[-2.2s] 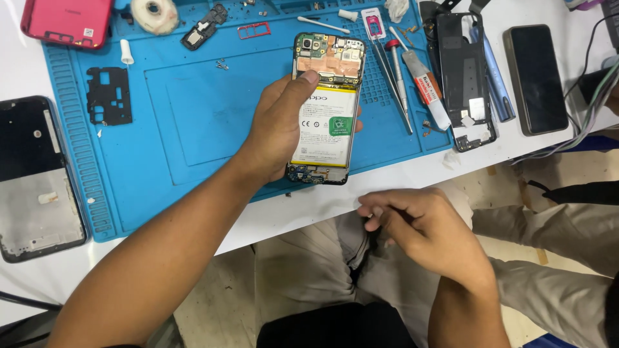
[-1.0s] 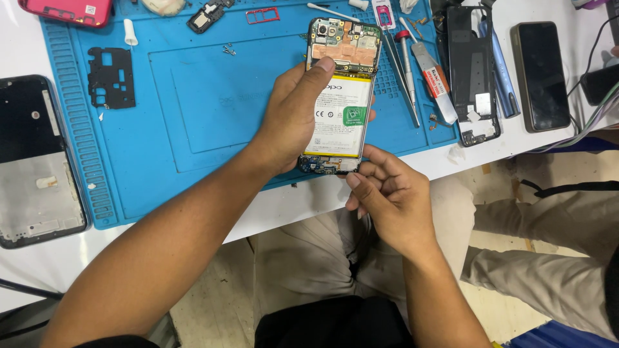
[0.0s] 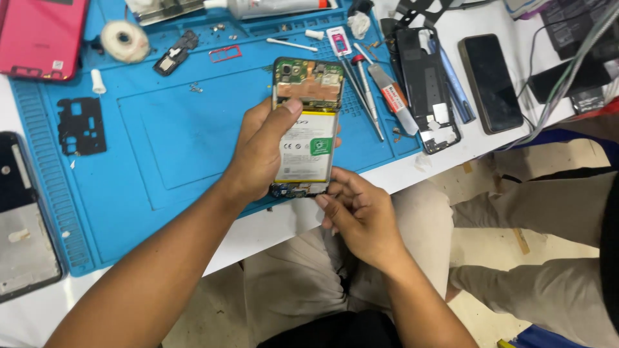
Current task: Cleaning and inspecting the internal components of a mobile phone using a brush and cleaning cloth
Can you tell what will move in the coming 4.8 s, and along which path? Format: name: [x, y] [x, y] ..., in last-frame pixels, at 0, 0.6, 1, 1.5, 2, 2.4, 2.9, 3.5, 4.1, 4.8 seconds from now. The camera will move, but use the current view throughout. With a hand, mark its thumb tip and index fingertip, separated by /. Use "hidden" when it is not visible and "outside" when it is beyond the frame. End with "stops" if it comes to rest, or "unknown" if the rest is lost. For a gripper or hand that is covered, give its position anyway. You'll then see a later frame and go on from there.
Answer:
opened phone with exposed battery: [306, 129] [299, 134] [290, 119] [275, 101] [265, 92] [264, 95] [263, 92] [278, 108] [294, 126] [305, 141]
crumpled white tissue: [359, 24] [359, 24] [359, 24] [353, 24] [355, 130] [322, 158] [296, 157] [308, 170] [351, 163] [358, 107]
left hand: [301, 103]/[329, 100] [311, 112]/[311, 107] [297, 93]/[301, 89] [273, 91]/[279, 69] [267, 85]/[288, 61] [259, 82]/[289, 68] [268, 93]/[286, 69] [286, 103]/[316, 94] [289, 118]/[318, 98] [317, 123]/[332, 115]
right hand: [321, 198]/[318, 170] [340, 203]/[333, 173] [384, 131]/[387, 109] [363, 24]/[359, 15] [356, 132]/[357, 116] [326, 157]/[324, 145] [307, 159]/[297, 147] [324, 168]/[310, 159] [349, 166]/[353, 149] [358, 110]/[366, 93]

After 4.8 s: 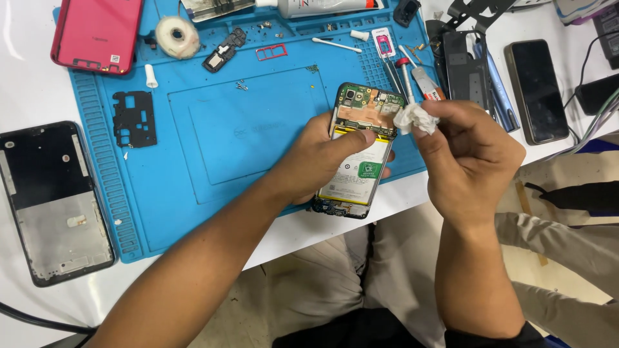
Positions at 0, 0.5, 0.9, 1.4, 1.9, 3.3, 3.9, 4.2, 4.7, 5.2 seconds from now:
opened phone with exposed battery: [358, 151] [355, 158] [354, 166] [356, 163] [358, 167] [366, 174] [362, 170] [360, 168] [360, 160] [361, 158]
crumpled white tissue: [415, 120] [379, 133] [375, 141] [388, 122] [365, 134] [393, 152] [445, 116] [432, 10] [389, 7] [389, 7]
left hand: [374, 134]/[386, 126] [370, 147]/[376, 119] [362, 140]/[375, 132] [363, 146]/[382, 130] [361, 148]/[379, 132] [366, 154]/[386, 137] [365, 151]/[386, 137] [370, 143]/[385, 134] [365, 134]/[383, 133] [357, 129]/[377, 120]
right hand: [419, 124]/[429, 108] [389, 136]/[381, 126] [387, 145]/[378, 133] [395, 124]/[392, 111] [379, 135]/[370, 123] [416, 154]/[398, 141] [451, 117]/[455, 101] [450, 24]/outside [408, 166]/[406, 147] [365, 206]/[398, 144]

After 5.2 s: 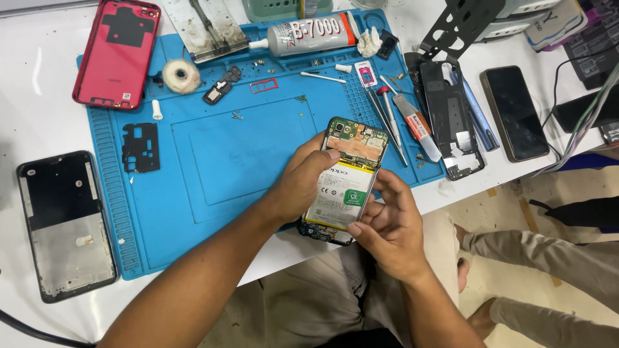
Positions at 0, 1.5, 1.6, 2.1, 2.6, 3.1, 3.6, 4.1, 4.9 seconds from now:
left hand: [337, 155]/[355, 146] [332, 147]/[348, 137] [332, 148]/[349, 136] [329, 149]/[346, 140] [331, 151]/[348, 137] [332, 156]/[350, 136] [332, 151]/[343, 141] [332, 158]/[347, 143] [336, 153]/[355, 141]
right hand: [349, 226]/[378, 167] [361, 215]/[375, 167] [362, 216]/[373, 167] [357, 218]/[373, 167] [357, 218]/[371, 166] [362, 217]/[373, 165] [368, 219]/[373, 172] [367, 224]/[373, 175] [363, 218]/[374, 171]

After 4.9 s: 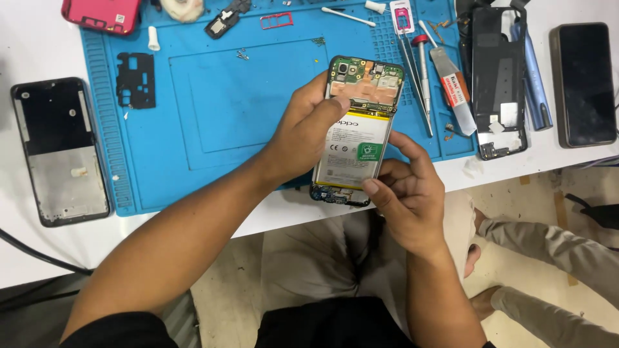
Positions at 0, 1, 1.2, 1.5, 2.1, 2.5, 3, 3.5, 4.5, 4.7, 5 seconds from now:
left hand: [345, 102]/[369, 88] [343, 105]/[364, 95] [340, 110]/[359, 101] [339, 114]/[351, 113] [340, 115]/[353, 114] [341, 114]/[357, 107] [344, 115]/[360, 106] [339, 109]/[357, 107] [341, 104]/[356, 92] stops

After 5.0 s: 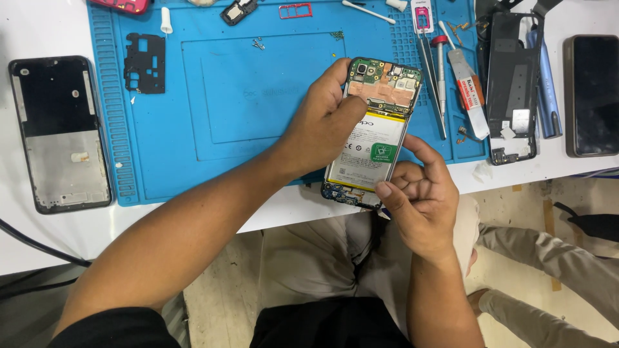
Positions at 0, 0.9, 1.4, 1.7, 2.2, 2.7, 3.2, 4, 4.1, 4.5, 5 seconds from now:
left hand: [364, 98]/[382, 85] [367, 104]/[385, 85] [383, 117]/[385, 80] stops
right hand: [382, 185]/[406, 137] [381, 187]/[406, 140] [378, 190]/[404, 144] [377, 189]/[402, 145] [375, 191]/[400, 147] stops

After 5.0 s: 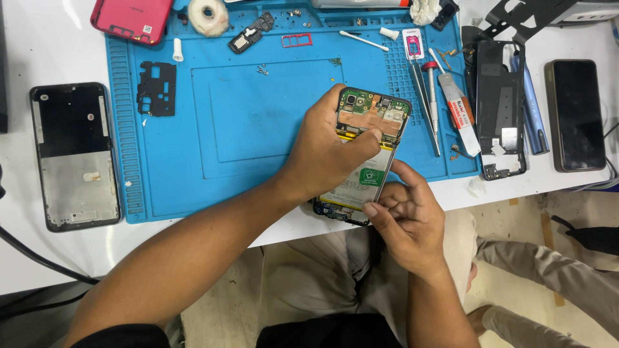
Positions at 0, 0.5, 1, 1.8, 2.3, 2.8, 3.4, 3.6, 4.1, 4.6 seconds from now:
left hand: [377, 135]/[374, 114] [375, 138]/[378, 116] [370, 129]/[368, 107] [374, 141]/[378, 122] [389, 145]/[384, 119] [394, 145]/[388, 118] [393, 145]/[381, 122] [394, 145]/[379, 125] [395, 148]/[376, 130] [394, 146]/[375, 128]
right hand: [373, 207]/[394, 163] [373, 207]/[394, 163] [372, 206]/[392, 163] [373, 207]/[411, 152] [375, 210]/[404, 161] [371, 211]/[402, 162] [372, 212]/[407, 159] [369, 214]/[404, 160] [361, 216]/[399, 159] [363, 214]/[399, 159]

